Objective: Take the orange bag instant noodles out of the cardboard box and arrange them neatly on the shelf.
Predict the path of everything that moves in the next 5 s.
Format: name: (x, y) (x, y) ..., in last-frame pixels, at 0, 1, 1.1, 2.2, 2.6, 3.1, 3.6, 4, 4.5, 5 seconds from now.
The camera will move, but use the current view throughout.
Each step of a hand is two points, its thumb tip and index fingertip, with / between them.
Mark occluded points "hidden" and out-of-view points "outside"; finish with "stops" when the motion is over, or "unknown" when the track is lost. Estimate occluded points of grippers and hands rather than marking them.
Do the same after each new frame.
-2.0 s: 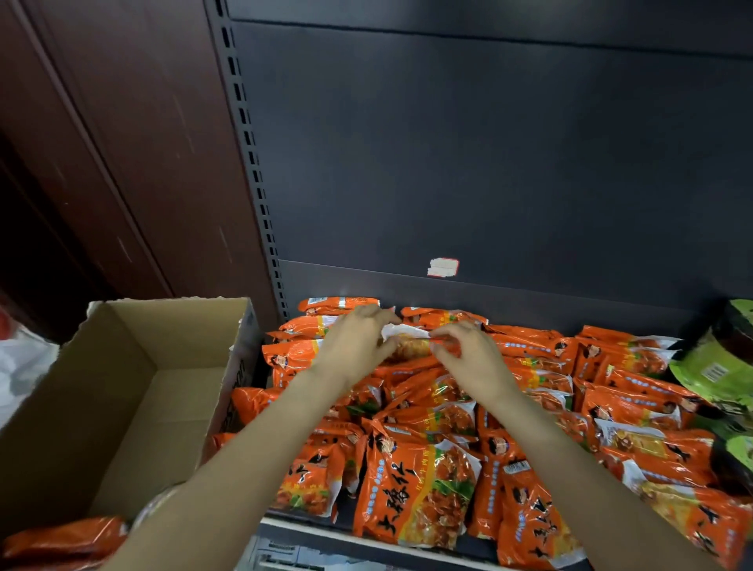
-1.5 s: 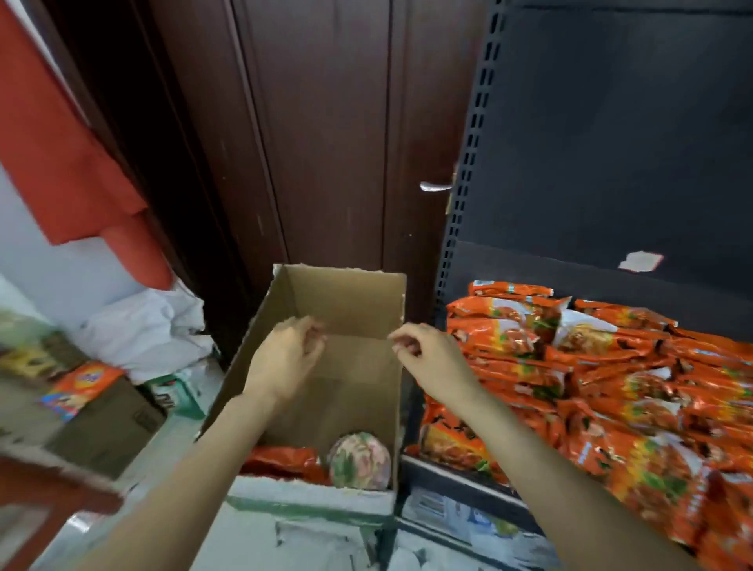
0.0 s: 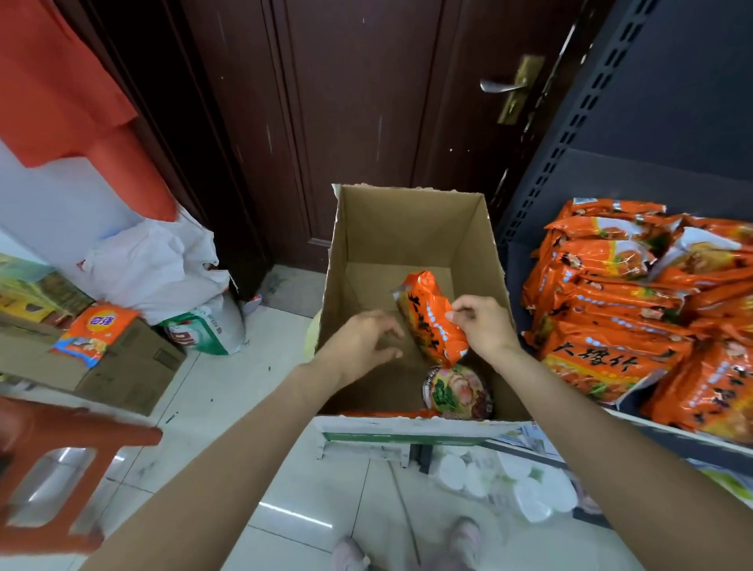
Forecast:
orange instant noodle bag: (432, 318) (439, 313) (442, 306) outside outside outside outside outside outside outside
orange instant noodle bag: (388, 413) (388, 352) (384, 338) outside outside outside outside outside outside outside
left hand: (400, 350)/(401, 335) (389, 326)/(386, 334) (385, 304)/(382, 314) outside outside outside outside outside outside outside
right hand: (447, 312)/(445, 318) (456, 309)/(452, 314) (459, 296)/(455, 302) outside outside outside outside outside outside outside

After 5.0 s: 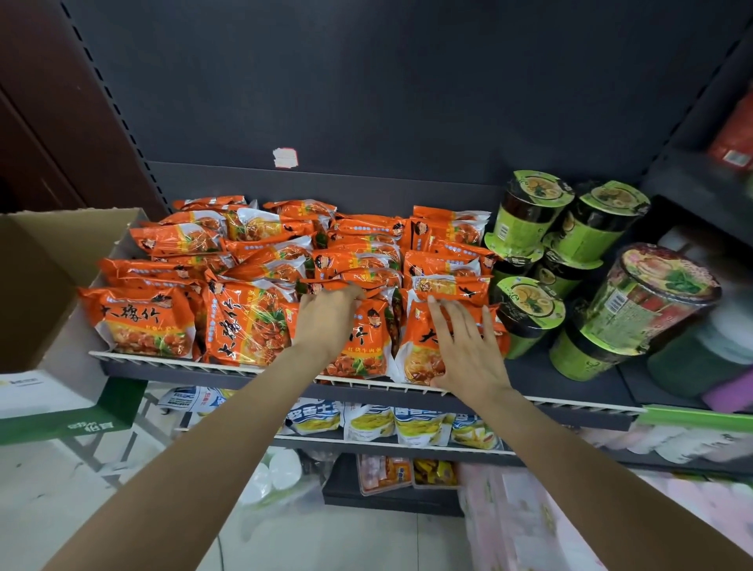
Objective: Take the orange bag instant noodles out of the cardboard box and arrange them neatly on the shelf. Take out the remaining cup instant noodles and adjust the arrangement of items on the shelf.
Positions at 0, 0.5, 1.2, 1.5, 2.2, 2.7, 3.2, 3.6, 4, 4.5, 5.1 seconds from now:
orange instant noodle bag: (353, 338) (353, 339) (346, 341) (346, 341) (346, 343) (327, 338) stops
pink noodle cup with dark-rimmed lid: (55, 366) (55, 366) (55, 366) (55, 366) (55, 366) (55, 366) (55, 366) (55, 366) (68, 372) (2, 321) outside
left hand: (352, 296)/(361, 293) (357, 296)/(364, 293) (329, 336)/(335, 293) (332, 340)/(335, 293) (336, 335)/(338, 298) (232, 287)/(235, 275) outside/(2, 302) (50, 360)/(63, 340) (56, 373)/(78, 351) outside outside
right hand: (432, 394)/(437, 301) (419, 374)/(430, 297) (356, 310)/(369, 271) (378, 304)/(365, 282) (364, 321)/(373, 284) (274, 291)/(269, 279) (34, 317)/(46, 306) (46, 328)/(73, 297) (46, 329)/(63, 287) (42, 329)/(60, 290) outside/(51, 179)

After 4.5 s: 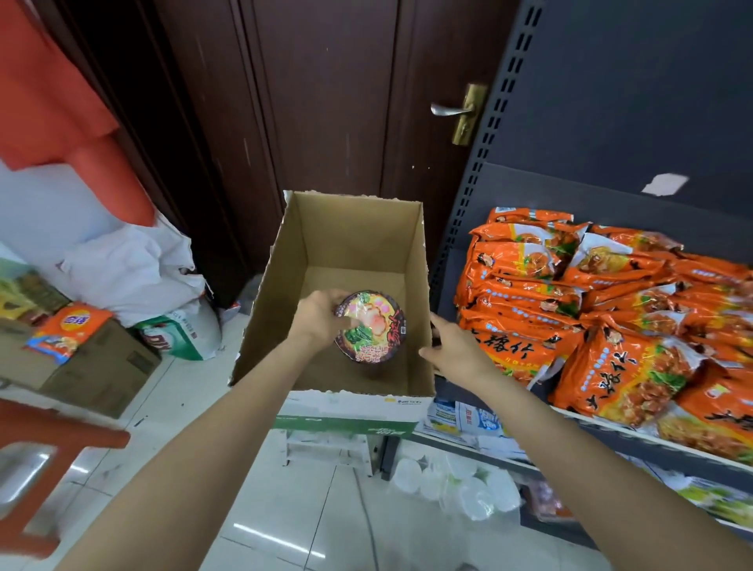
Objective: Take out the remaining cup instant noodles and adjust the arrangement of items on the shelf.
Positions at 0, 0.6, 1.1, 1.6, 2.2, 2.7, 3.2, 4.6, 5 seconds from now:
pink noodle cup with dark-rimmed lid: (369, 327) (606, 263) outside outside outside outside outside stops
left hand: (358, 320)/(347, 296) (575, 221)/(558, 212) outside outside outside outside outside outside outside
right hand: (417, 346)/(418, 301) (598, 307)/(653, 231) outside outside outside outside outside outside outside

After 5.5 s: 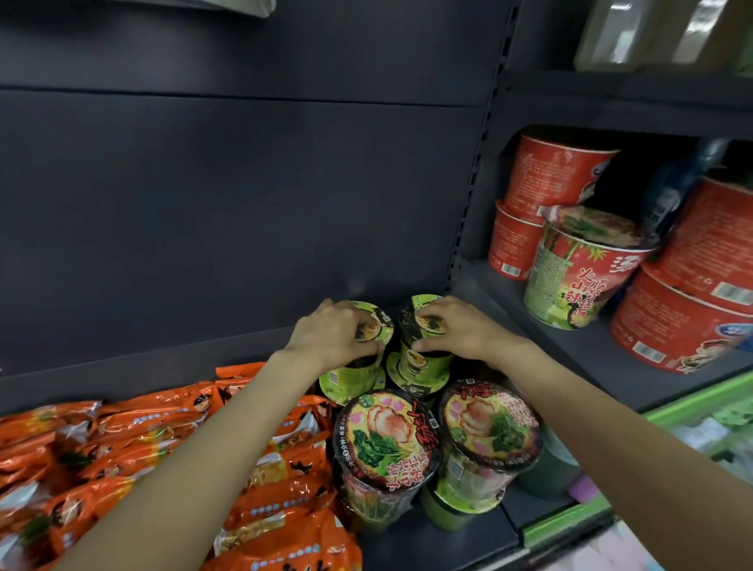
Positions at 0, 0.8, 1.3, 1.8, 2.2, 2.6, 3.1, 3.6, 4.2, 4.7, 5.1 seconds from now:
left hand: (384, 341)/(377, 321) (384, 342)/(375, 320) (383, 341)/(375, 320) (382, 345)/(374, 321) (317, 329)/(314, 309) (333, 332)/(329, 323) (336, 337)/(321, 307) (330, 330)/(322, 319) (307, 375)/(315, 365) (322, 393)/(324, 372) (317, 385)/(318, 369)
right hand: (412, 345)/(415, 310) (397, 334)/(418, 294) (414, 339)/(402, 299) (417, 352)/(397, 310) (342, 350)/(340, 305) (347, 360)/(335, 324) (362, 357)/(335, 328) (364, 362)/(338, 329) (347, 358)/(344, 335) (343, 357)/(341, 334) (335, 355)/(335, 321)

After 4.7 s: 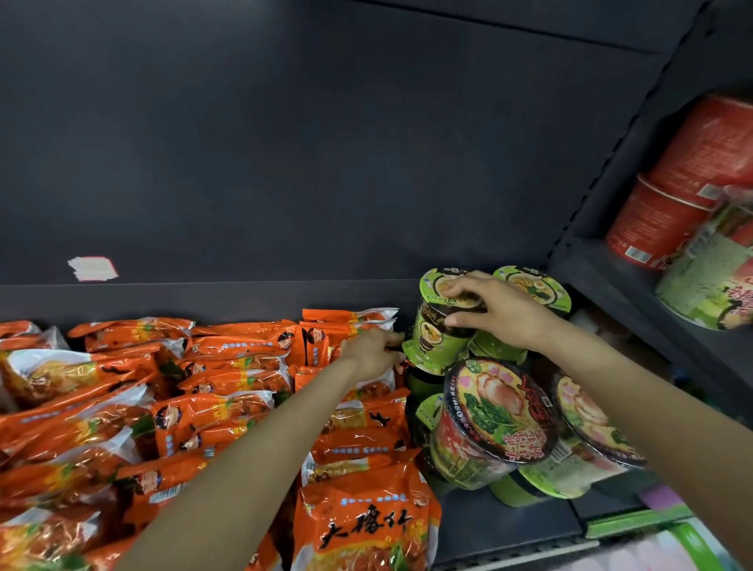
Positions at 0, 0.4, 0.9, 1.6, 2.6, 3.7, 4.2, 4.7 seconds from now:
green and black noodle cup: (445, 317) (445, 317) (448, 318) (451, 322) (448, 317) (448, 312) (453, 302) (453, 302)
left hand: (401, 352)/(401, 332) (397, 343)/(396, 328) (409, 355)/(397, 338) (412, 353)/(403, 327) (414, 363)/(405, 324) (420, 367)/(407, 323) (446, 335)/(453, 328) (617, 523)/(597, 487)
right hand: (442, 318)/(439, 295) (437, 315)/(435, 281) (448, 328)/(430, 288) (443, 323)/(430, 290) (448, 328)/(432, 284) (450, 323)/(450, 277) (528, 358)/(515, 335) (661, 492)/(664, 472)

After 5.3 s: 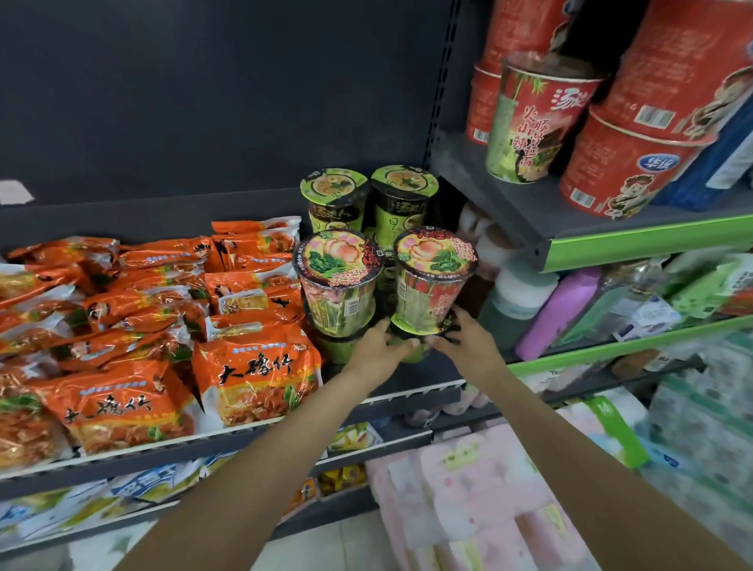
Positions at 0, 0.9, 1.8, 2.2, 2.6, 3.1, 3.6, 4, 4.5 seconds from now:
pink noodle cup with dark-rimmed lid: (339, 281) (339, 281) (339, 281) (339, 281) (339, 281) (341, 281) (343, 265) (336, 257) (341, 259)
pink noodle cup with dark-rimmed lid: (431, 277) (428, 254) stops
green and black noodle cup: (416, 339) (419, 315) (422, 315) (425, 315) (417, 302) stops
green and black noodle cup: (339, 344) (339, 344) (339, 344) (339, 344) (339, 344) (344, 346) (347, 335) stops
left hand: (418, 337)/(395, 313) (409, 320)/(388, 289) (431, 283)/(392, 251) (429, 286)/(395, 256) (400, 346)/(389, 331) (346, 332)/(293, 275) (345, 308)/(312, 266) (340, 304)/(307, 261) (343, 305)/(313, 261)
right hand: (425, 337)/(444, 298) (436, 315)/(447, 276) (445, 304)/(446, 287) (440, 305)/(443, 291) (412, 330)/(409, 313) (346, 338)/(362, 302) (358, 319)/(363, 289) (358, 319)/(376, 304) (355, 325)/(368, 307)

